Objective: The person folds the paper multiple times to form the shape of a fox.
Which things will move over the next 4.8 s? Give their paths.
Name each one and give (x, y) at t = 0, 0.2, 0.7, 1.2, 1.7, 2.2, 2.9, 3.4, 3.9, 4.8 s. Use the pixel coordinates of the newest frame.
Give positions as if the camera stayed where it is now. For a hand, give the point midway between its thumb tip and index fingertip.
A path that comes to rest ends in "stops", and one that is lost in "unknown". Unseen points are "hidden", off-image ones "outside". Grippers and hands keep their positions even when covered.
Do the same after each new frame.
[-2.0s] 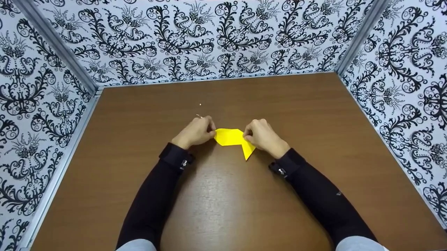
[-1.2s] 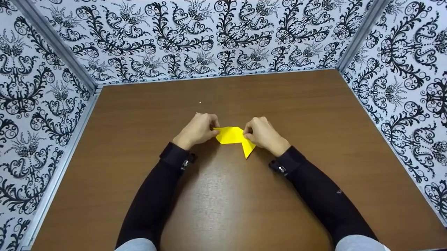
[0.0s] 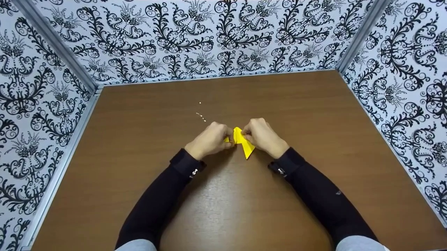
left hand: (233, 146) (235, 147) (238, 149) (240, 151) (241, 154) (240, 154) (240, 154) (240, 154) (236, 144) (235, 136)

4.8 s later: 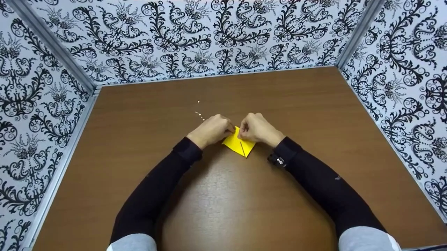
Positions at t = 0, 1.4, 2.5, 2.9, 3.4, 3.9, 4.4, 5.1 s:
left hand: (234, 135) (226, 148) (221, 153) (222, 153) (225, 151) (231, 148) (231, 147) (231, 138)
right hand: (241, 138) (241, 137) (242, 137) (241, 138) (241, 138) (241, 139) (242, 146) (241, 153)

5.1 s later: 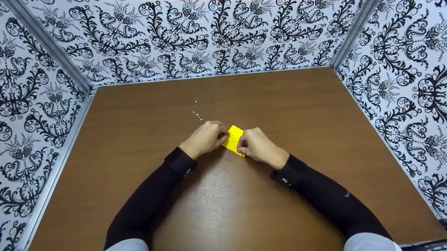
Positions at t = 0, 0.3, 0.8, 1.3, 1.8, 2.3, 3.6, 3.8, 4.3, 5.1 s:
yellow origami paper: (235, 141) (235, 141) (235, 141) (235, 140) (236, 139) (235, 137) (224, 111) (222, 112) (228, 117) (233, 121)
left hand: (229, 138) (230, 130) (234, 127) (236, 127) (237, 127) (236, 124) (221, 105) (220, 108) (225, 116) (233, 126)
right hand: (238, 152) (238, 153) (238, 153) (238, 153) (239, 154) (239, 151) (250, 126) (252, 124) (253, 121) (257, 118)

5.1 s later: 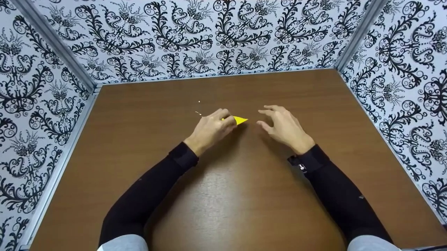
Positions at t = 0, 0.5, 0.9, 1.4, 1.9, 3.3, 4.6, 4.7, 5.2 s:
yellow origami paper: (236, 121) (234, 126) (233, 127) stops
left hand: (236, 126) (234, 142) (232, 145) (226, 139) (227, 142) (224, 143) stops
right hand: (260, 119) (258, 123) (256, 124) (251, 126) (240, 129) (238, 138) (248, 121) (245, 123) (236, 135)

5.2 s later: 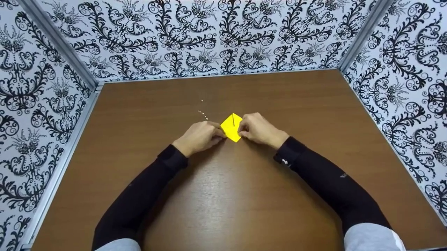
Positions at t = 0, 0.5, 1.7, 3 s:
left hand: (225, 140) (230, 137) (227, 134) (210, 123)

